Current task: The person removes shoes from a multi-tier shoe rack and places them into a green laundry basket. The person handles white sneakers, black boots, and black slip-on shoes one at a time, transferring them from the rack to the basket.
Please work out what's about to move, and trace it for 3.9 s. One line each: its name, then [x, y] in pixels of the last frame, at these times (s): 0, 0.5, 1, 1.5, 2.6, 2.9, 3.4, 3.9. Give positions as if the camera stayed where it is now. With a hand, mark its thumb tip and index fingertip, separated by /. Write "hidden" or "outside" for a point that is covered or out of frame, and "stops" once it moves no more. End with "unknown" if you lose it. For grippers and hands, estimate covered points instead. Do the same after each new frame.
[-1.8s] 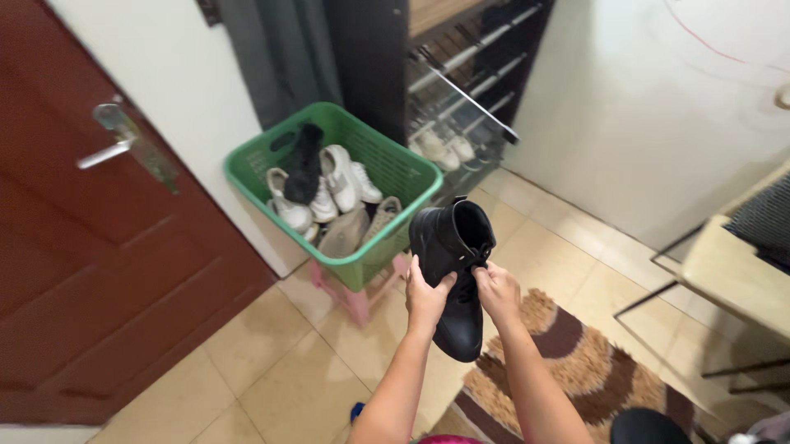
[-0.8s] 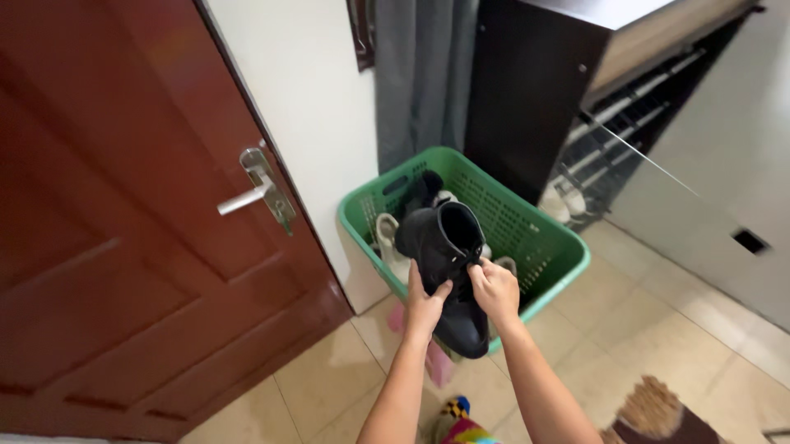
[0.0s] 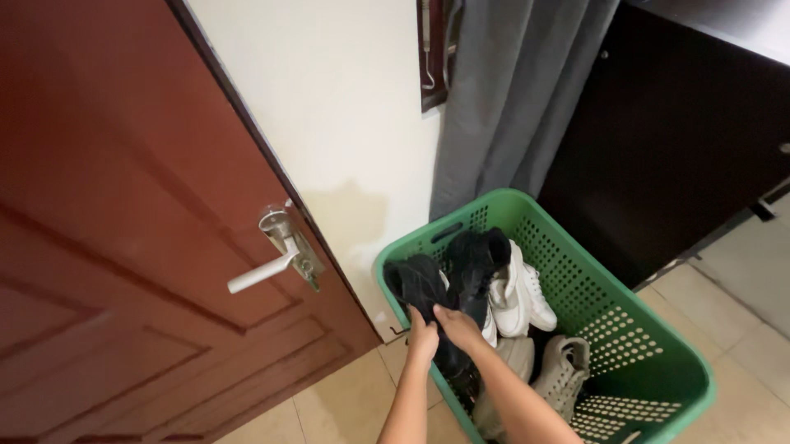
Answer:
left hand: [432, 321]/[410, 294] [448, 320]/[419, 302] [506, 367]/[504, 348] outside/[566, 432] outside outside outside outside
right hand: [436, 306]/[436, 307] [458, 305]/[455, 308] [528, 339]/[520, 326] [607, 427]/[594, 405] outside outside outside outside

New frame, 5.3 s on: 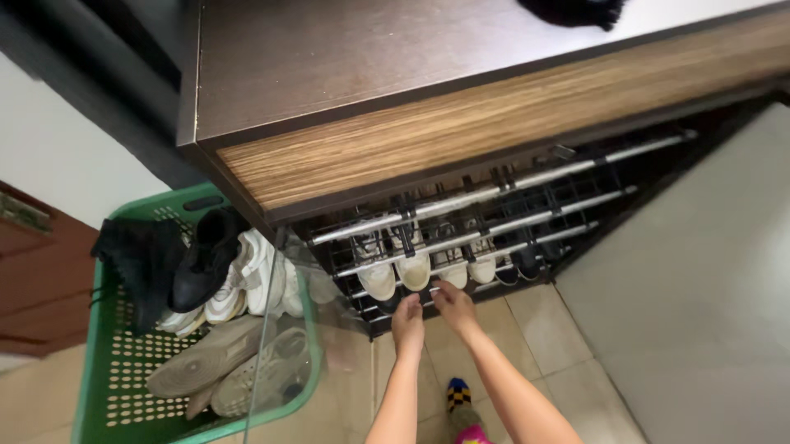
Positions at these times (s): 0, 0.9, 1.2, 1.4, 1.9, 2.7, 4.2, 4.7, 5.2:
white sneaker with navy stripes: [412, 261] [412, 255] [412, 260] [418, 274] [452, 313] [536, 346] outside [168, 384] [246, 290]
left hand: [418, 305]/[417, 295] [406, 268]/[408, 258] [409, 265]/[409, 259] [411, 271]/[406, 261] [444, 310]/[443, 299] [534, 367]/[514, 336] outside outside [137, 346]/[138, 308]
right hand: [435, 293]/[436, 283] [406, 262]/[414, 235] [407, 261]/[419, 255] [408, 265]/[420, 265] [451, 315]/[455, 299] [542, 394]/[555, 392] outside outside [85, 375]/[106, 351]

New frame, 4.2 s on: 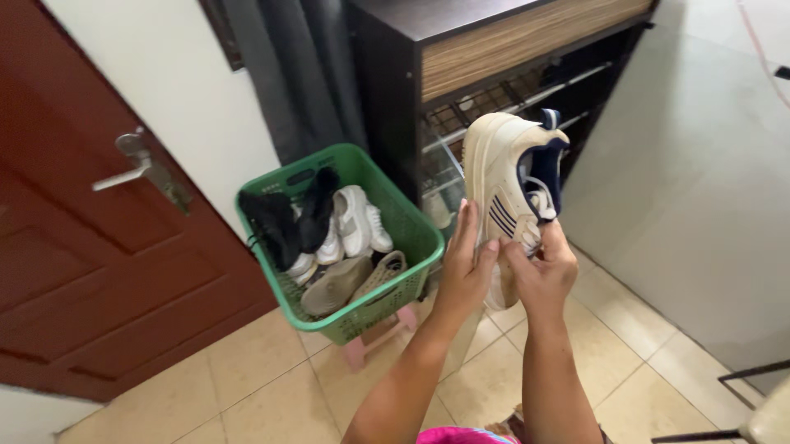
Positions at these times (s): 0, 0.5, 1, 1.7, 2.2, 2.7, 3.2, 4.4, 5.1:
white sneaker with navy stripes: [511, 203] [400, 221] [386, 202] [377, 226] [379, 233] [384, 222] stops
left hand: [494, 241]/[472, 202] [374, 246]/[361, 212] [364, 216]/[356, 195] [370, 220]/[366, 207] [371, 221]/[368, 210] [374, 240]/[374, 230] [418, 298]/[421, 283] [620, 279]/[620, 270] [541, 199]/[539, 194]
right hand: [510, 238]/[529, 210] [392, 238]/[403, 211] [375, 201]/[382, 187] [367, 213]/[372, 194] [375, 219]/[380, 209] [382, 223]/[387, 213] [424, 281]/[427, 266] [640, 265]/[647, 246] [553, 190]/[549, 181]

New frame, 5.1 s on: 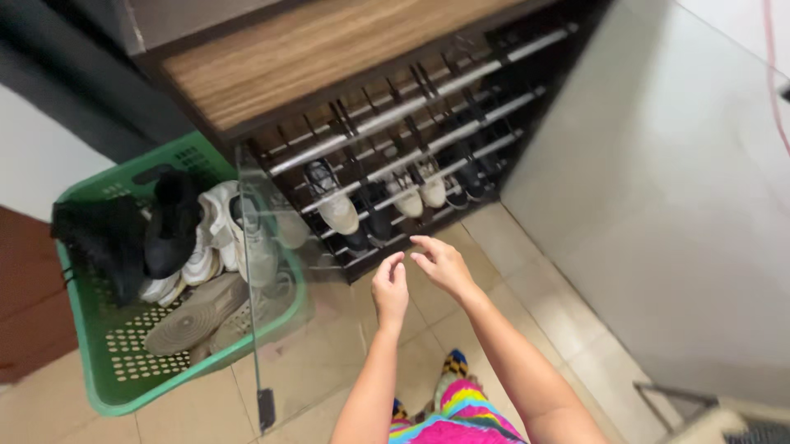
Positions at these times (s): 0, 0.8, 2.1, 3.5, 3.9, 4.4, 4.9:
white sneaker with navy stripes: [332, 201] [332, 201] [344, 214] [426, 253] [458, 295] [530, 427] outside
left hand: [399, 265]/[400, 255] [349, 220]/[349, 213] [333, 210]/[323, 201] [426, 269]/[396, 253] [453, 303]/[428, 278] [523, 443]/[491, 389] outside
right hand: [413, 256]/[414, 239] [356, 215]/[348, 200] [346, 210]/[347, 208] [431, 264]/[440, 259] [464, 312]/[474, 309] outside outside

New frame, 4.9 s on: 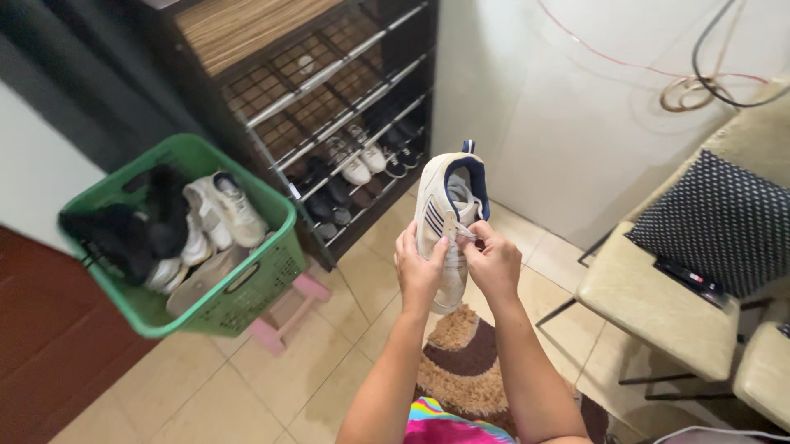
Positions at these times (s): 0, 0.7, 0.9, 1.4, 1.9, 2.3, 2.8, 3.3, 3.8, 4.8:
white sneaker with navy stripes: [449, 227] [330, 243] [282, 246] [188, 278] [160, 253] [197, 242] [217, 267] [213, 250] stops
left hand: [446, 240]/[415, 221] [309, 278]/[268, 255] [251, 291]/[206, 268] [139, 321]/[103, 298] [113, 275]/[85, 262] [165, 249]/[143, 242] [185, 267]/[179, 252] [186, 270]/[185, 258] [195, 341]/[199, 323] [401, 321]/[408, 305]
right hand: [461, 236]/[466, 237] [311, 266]/[319, 262] [248, 277]/[256, 271] [118, 304]/[129, 298] [93, 256]/[104, 249] [148, 232]/[154, 223] [176, 258]/[181, 245] [186, 261]/[196, 248] [213, 323]/[224, 310] [433, 319]/[440, 310]

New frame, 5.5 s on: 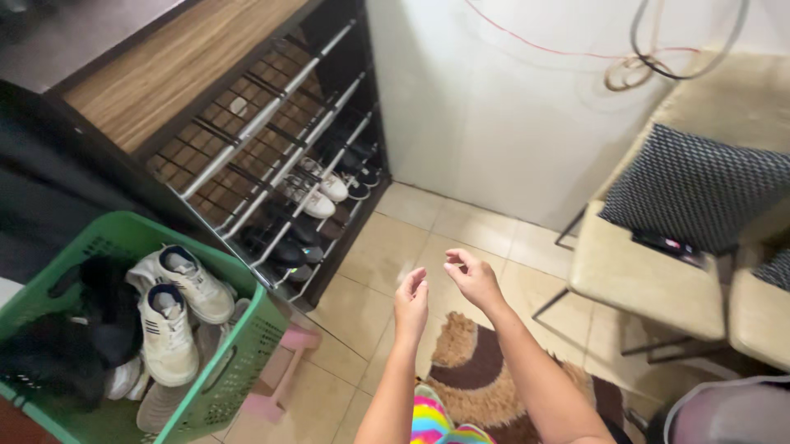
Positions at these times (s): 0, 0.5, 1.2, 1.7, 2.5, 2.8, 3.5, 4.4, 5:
black slip-on shoe: hidden hidden [364, 142] [364, 142] [364, 142] [364, 142] [363, 156] [396, 129] [446, 117]
left hand: [424, 283]/[424, 269] [391, 209]/[390, 200] [405, 154]/[402, 149] [382, 144]/[379, 141] [372, 158]/[368, 152] [370, 167]/[365, 159] [369, 172]/[366, 170] [393, 160]/[390, 155] [437, 142]/[431, 136]
right hand: [448, 266]/[449, 254] [406, 189]/[405, 182] [414, 134]/[409, 128] [388, 116]/[385, 111] [375, 151]/[370, 140] [377, 165]/[368, 155] [357, 155]/[356, 159] [394, 136]/[398, 133] [441, 117]/[446, 124]

